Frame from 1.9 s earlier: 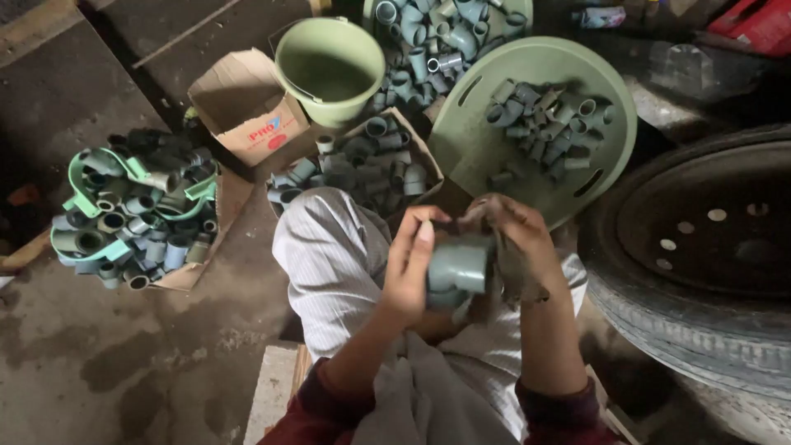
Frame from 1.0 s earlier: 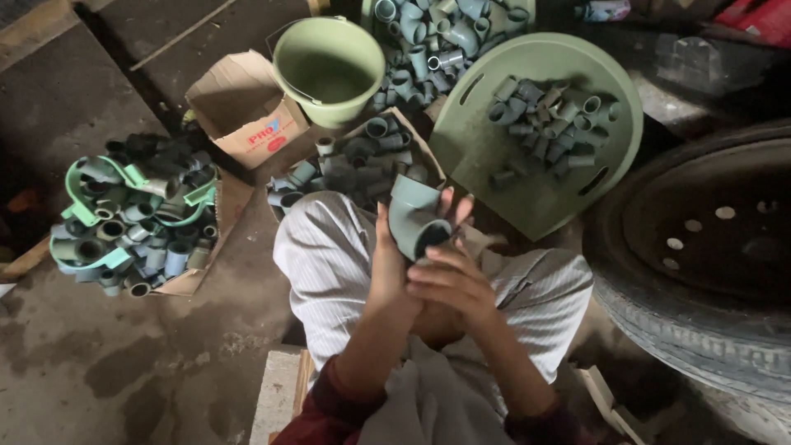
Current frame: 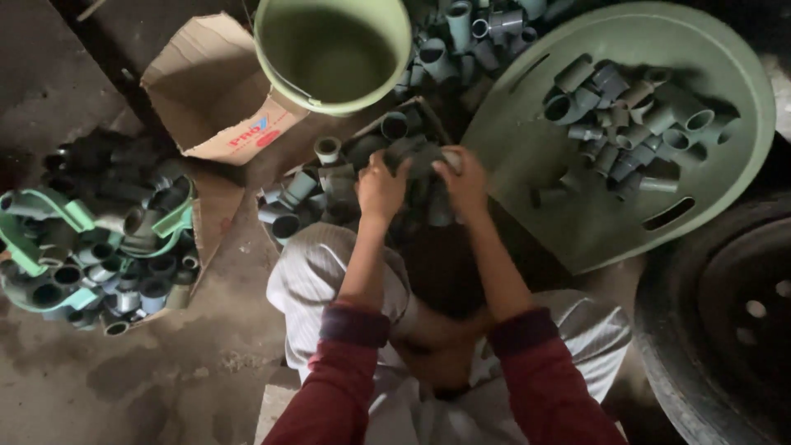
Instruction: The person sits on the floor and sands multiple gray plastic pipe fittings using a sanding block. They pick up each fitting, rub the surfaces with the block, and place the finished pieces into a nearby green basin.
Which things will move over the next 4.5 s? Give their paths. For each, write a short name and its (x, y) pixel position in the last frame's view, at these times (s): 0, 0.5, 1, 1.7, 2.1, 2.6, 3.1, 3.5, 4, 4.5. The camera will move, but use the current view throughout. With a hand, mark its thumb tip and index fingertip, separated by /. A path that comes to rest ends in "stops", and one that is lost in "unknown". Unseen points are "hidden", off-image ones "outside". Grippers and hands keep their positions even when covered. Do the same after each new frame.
blue-gray straight pipe adapter: (549, 197) (546, 199) (543, 201) (537, 365) outside outside outside outside outside outside
gray-brown sanding sheet: (452, 162) (519, 239) (549, 238) (624, 416) outside outside outside outside outside outside
left hand: (411, 161)/(383, 154) (461, 176)/(463, 164) (543, 212)/(532, 191) (542, 411)/(530, 281) outside outside outside outside (376, 412)/(478, 418) outside/(484, 441)
right hand: (433, 162)/(443, 150) (521, 187)/(529, 178) (553, 207)/(555, 208) (709, 434)/(719, 346) outside outside outside outside outside outside

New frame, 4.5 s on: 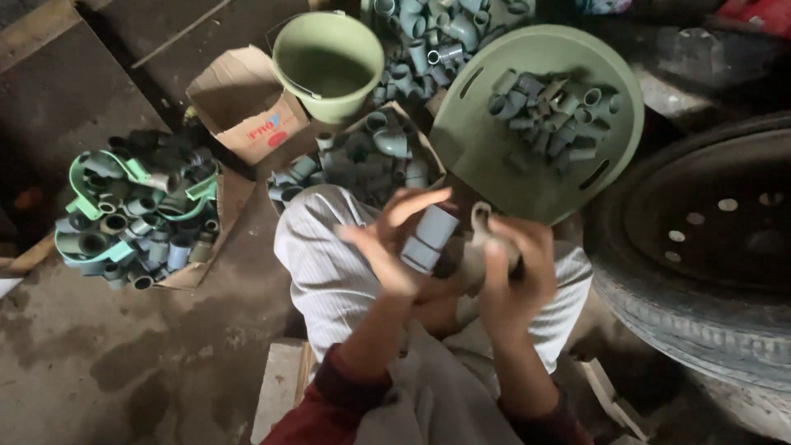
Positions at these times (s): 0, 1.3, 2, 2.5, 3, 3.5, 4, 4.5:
blue-gray straight pipe adapter: (429, 239) (434, 231) (444, 235) (445, 237) (457, 227) (451, 249) (465, 248) (453, 246)
gray-brown sanding sheet: (484, 245) (452, 255) (461, 264) (469, 249) (477, 257) (482, 264) (479, 275) (478, 278)
left hand: (335, 235)/(441, 189) (347, 285)/(374, 165) (348, 269)/(416, 176) (382, 309)/(404, 166) (424, 209)/(426, 160) (374, 268)/(424, 182) (400, 193)/(473, 185) (383, 314)/(395, 197)
right hand: (491, 242)/(493, 227) (453, 275)/(434, 270) (453, 286)/(448, 277) (465, 266)/(455, 254) (468, 260)/(473, 265) (479, 278)/(473, 271) (462, 287)/(462, 287) (464, 289)/(455, 282)

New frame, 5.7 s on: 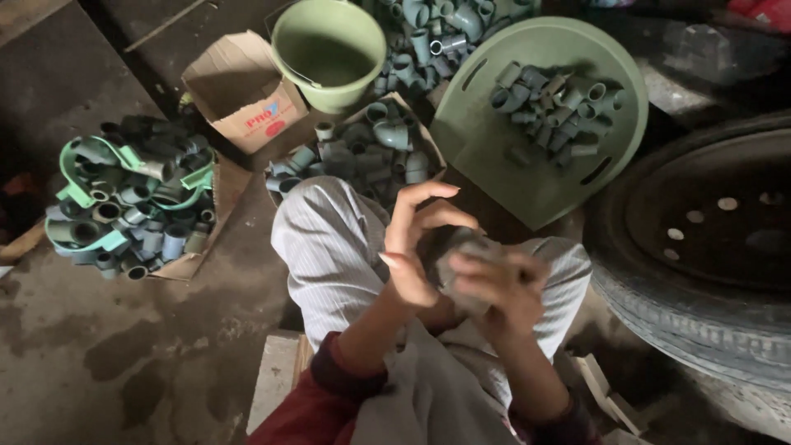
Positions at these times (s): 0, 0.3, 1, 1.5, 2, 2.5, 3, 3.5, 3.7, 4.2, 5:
blue-gray straight pipe adapter: (450, 250) (440, 254) (461, 225) (452, 221) (462, 251) (450, 243) (457, 224) (461, 235) (446, 232) (454, 256) (449, 249)
gray-brown sanding sheet: (471, 272) (487, 256) (495, 254) (489, 253) (547, 246) (489, 251) (500, 241) (494, 269) (519, 243) (490, 240) (475, 249)
left hand: (371, 268)/(450, 188) (356, 235)/(439, 209) (467, 221)/(465, 200) (460, 235)/(453, 189) (476, 287)/(478, 217) (427, 223)/(437, 225) (465, 218)/(445, 202) (454, 250)/(466, 233) (456, 255)/(451, 212) (462, 273)/(456, 236) (434, 217)/(443, 247)
right hand: (456, 287)/(453, 284) (471, 262)/(495, 239) (498, 237)/(538, 206) (501, 236)/(513, 196) (578, 259)/(580, 234) (493, 255)/(511, 231) (506, 236)/(529, 201) (494, 229)/(482, 204) (554, 217)/(562, 190) (503, 249)/(487, 226) (487, 266)/(464, 239)

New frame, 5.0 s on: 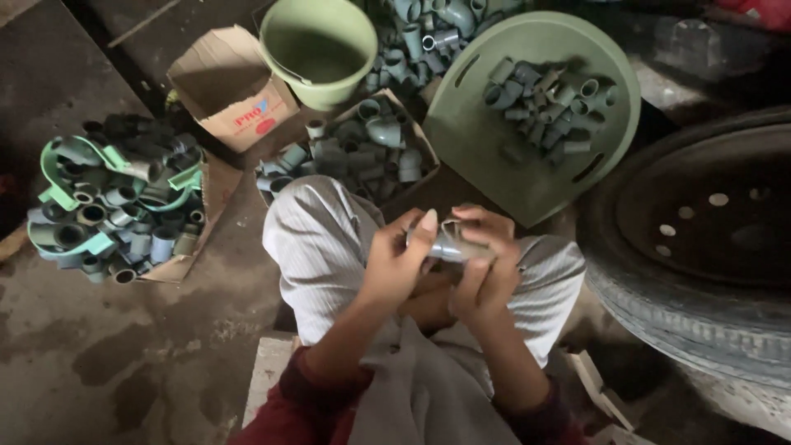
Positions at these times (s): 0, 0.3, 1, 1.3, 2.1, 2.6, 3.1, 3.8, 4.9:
blue-gray straight pipe adapter: (445, 246) (452, 229) (399, 180) (389, 149) stops
olive-gray straight pipe coupling: (512, 152) (512, 152) (512, 152) (512, 152) (506, 171) (499, 141) (428, 186) (427, 247) (425, 253)
gray-brown sanding sheet: (471, 246) (456, 270) (420, 190) (454, 192) (512, 195) (515, 167) (514, 215) (460, 252) (438, 274)
left hand: (429, 214)/(439, 244) (466, 237)/(451, 207) (390, 186)/(388, 178) (388, 167)/(380, 163) (496, 160)/(495, 152) (515, 125)/(501, 121) (407, 162)/(434, 137) (352, 234)/(445, 221) (324, 290)/(396, 192)
right hand: (483, 263)/(460, 236) (479, 207)/(450, 216) (405, 180)/(419, 175) (394, 161)/(398, 151) (527, 172)/(522, 184) (518, 146)/(526, 153) (528, 211)/(548, 186) (474, 237)/(457, 235) (438, 300)/(417, 284)

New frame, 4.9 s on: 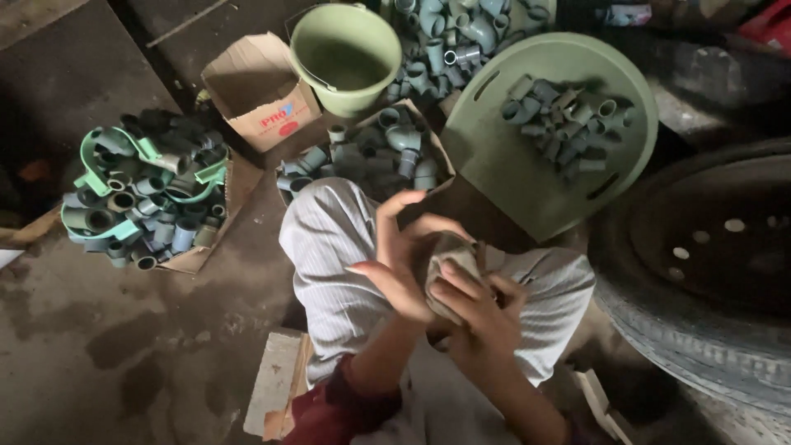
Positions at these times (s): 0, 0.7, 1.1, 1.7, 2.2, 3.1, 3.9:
olive-gray straight pipe coupling: (445, 255) (448, 256) (454, 258) (445, 253) (463, 245) (463, 260) (442, 260)
gray-brown sanding sheet: (455, 277) (461, 284) (471, 292) (488, 278) (488, 279) (525, 263) (493, 258)
left hand: (349, 282)/(420, 196) (381, 319)/(372, 198) (378, 217)/(422, 193) (393, 237)/(432, 206) (389, 219)/(455, 200) (408, 311)/(440, 211) (371, 245)/(443, 263)
right hand: (453, 302)/(434, 286) (451, 316)/(447, 285) (461, 293)/(466, 286) (472, 270)/(487, 258) (479, 285)/(480, 258) (526, 288)/(527, 278) (473, 267)/(505, 230)

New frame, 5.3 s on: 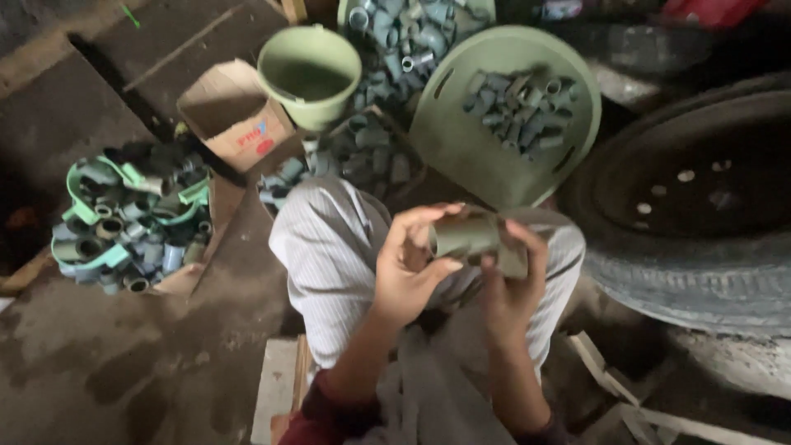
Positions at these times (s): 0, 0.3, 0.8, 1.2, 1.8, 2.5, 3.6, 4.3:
olive-gray straight pipe coupling: (465, 236) (462, 232) (425, 206) (418, 209) (408, 206) (393, 206) (392, 209) (390, 201)
gray-brown sanding sheet: (508, 252) (496, 240) (471, 238) (451, 227) (433, 214) (401, 221) (421, 205) (411, 191)
left hand: (464, 254)/(442, 210) (451, 243)/(444, 210) (416, 209)/(416, 178) (410, 206)/(417, 188) (387, 203)/(405, 185) (345, 201)/(403, 180) (365, 186)/(385, 179) (361, 192)/(376, 178)
right hand: (487, 255)/(515, 225) (501, 253)/(514, 217) (494, 217)/(500, 182) (503, 219)/(492, 180) (445, 220)/(450, 192) (408, 231)/(397, 225) (410, 212)/(429, 192) (410, 203)/(405, 186)

